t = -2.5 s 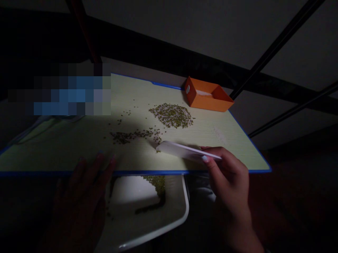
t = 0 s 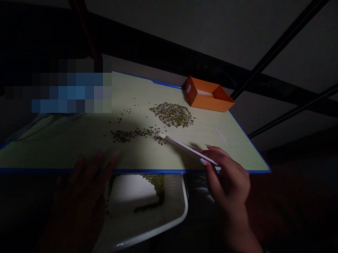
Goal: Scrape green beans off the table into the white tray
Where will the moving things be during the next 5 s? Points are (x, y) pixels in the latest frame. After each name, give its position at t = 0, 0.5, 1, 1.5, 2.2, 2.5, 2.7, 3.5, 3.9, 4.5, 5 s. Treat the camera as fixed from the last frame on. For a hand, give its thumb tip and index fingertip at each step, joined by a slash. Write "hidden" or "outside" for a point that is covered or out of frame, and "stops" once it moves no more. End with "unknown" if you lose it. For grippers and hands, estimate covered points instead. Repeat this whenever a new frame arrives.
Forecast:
white plastic scraper: (191, 150) (195, 154) (196, 163) (195, 152) (198, 151) (187, 154) (196, 150) (190, 149) (195, 159) (189, 175) (187, 177)
right hand: (203, 164)/(196, 159) (205, 163)/(199, 162) (206, 171)/(200, 171) (208, 164)/(202, 163) (210, 163)/(206, 161) (201, 166)/(196, 165) (207, 161)/(202, 157) (202, 159)/(198, 159) (204, 165)/(199, 167) (203, 177)/(196, 179) (205, 185)/(195, 186)

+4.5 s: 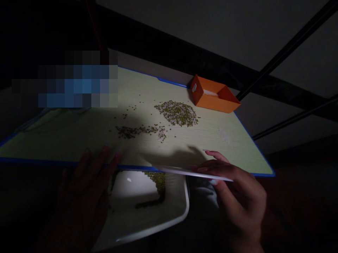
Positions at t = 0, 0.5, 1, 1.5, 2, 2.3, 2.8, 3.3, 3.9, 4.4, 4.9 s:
white plastic scraper: (195, 174) (193, 176) (161, 176) (189, 156) (226, 141) (191, 155) (189, 150) (182, 158) (202, 153) (196, 153) (201, 152)
left hand: (104, 186)/(116, 158) (103, 185)/(115, 158) (107, 184)/(115, 159) (111, 186)/(113, 158) (111, 188)/(111, 158) (113, 186)/(112, 158) (110, 187)/(112, 159) (112, 187)/(113, 158) (108, 186)/(116, 160) stops
right hand: (208, 177)/(202, 178) (211, 185)/(202, 185) (175, 199)/(159, 182) (197, 178)/(188, 161) (228, 151)/(225, 141) (204, 175)/(196, 160) (197, 168)/(193, 155) (198, 179)/(188, 165) (216, 169)/(207, 165) (209, 169)/(203, 167) (213, 167)/(207, 162)

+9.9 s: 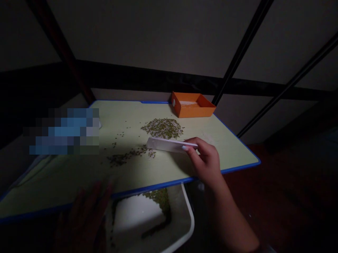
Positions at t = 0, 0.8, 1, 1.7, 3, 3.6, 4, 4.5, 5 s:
white plastic scraper: (171, 145) (168, 153) (185, 145) hidden (183, 163) (185, 166) (183, 169) (173, 168) (174, 183)
right hand: (183, 146)/(180, 150) (181, 154)/(177, 156) (196, 142)/(197, 145) unknown

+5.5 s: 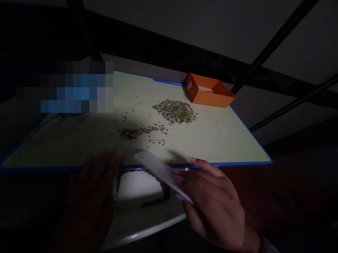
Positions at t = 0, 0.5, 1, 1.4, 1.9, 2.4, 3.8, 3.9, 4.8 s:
white plastic scraper: (162, 174) (170, 153) (169, 162) (161, 168) (146, 174) (168, 147) (197, 140) (198, 139) (198, 136)
left hand: (107, 189)/(115, 163) (108, 189)/(116, 161) (107, 189)/(116, 162) (107, 190)/(111, 162) (107, 189)/(111, 162) (106, 188)/(110, 161) (104, 191)/(104, 162) stops
right hand: (183, 193)/(171, 188) (184, 167)/(177, 167) (184, 172)/(177, 170) (180, 171)/(174, 174) (173, 186)/(162, 182) (179, 161)/(173, 158) (215, 147)/(212, 148) (215, 144)/(213, 146) (213, 142)/(211, 143)

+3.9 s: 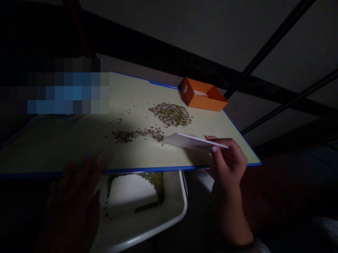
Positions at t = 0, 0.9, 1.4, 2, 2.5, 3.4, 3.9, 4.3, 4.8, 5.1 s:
white plastic scraper: (194, 143) (194, 140) (195, 138) (192, 140) (186, 143) (191, 140) (189, 142) (189, 141) (186, 143) (187, 143)
right hand: (210, 147)/(208, 149) (208, 146)/(206, 146) (208, 145)/(206, 145) (206, 147)/(203, 147) (200, 149)/(197, 151) (204, 148)/(202, 149) (203, 148)/(201, 150) stops

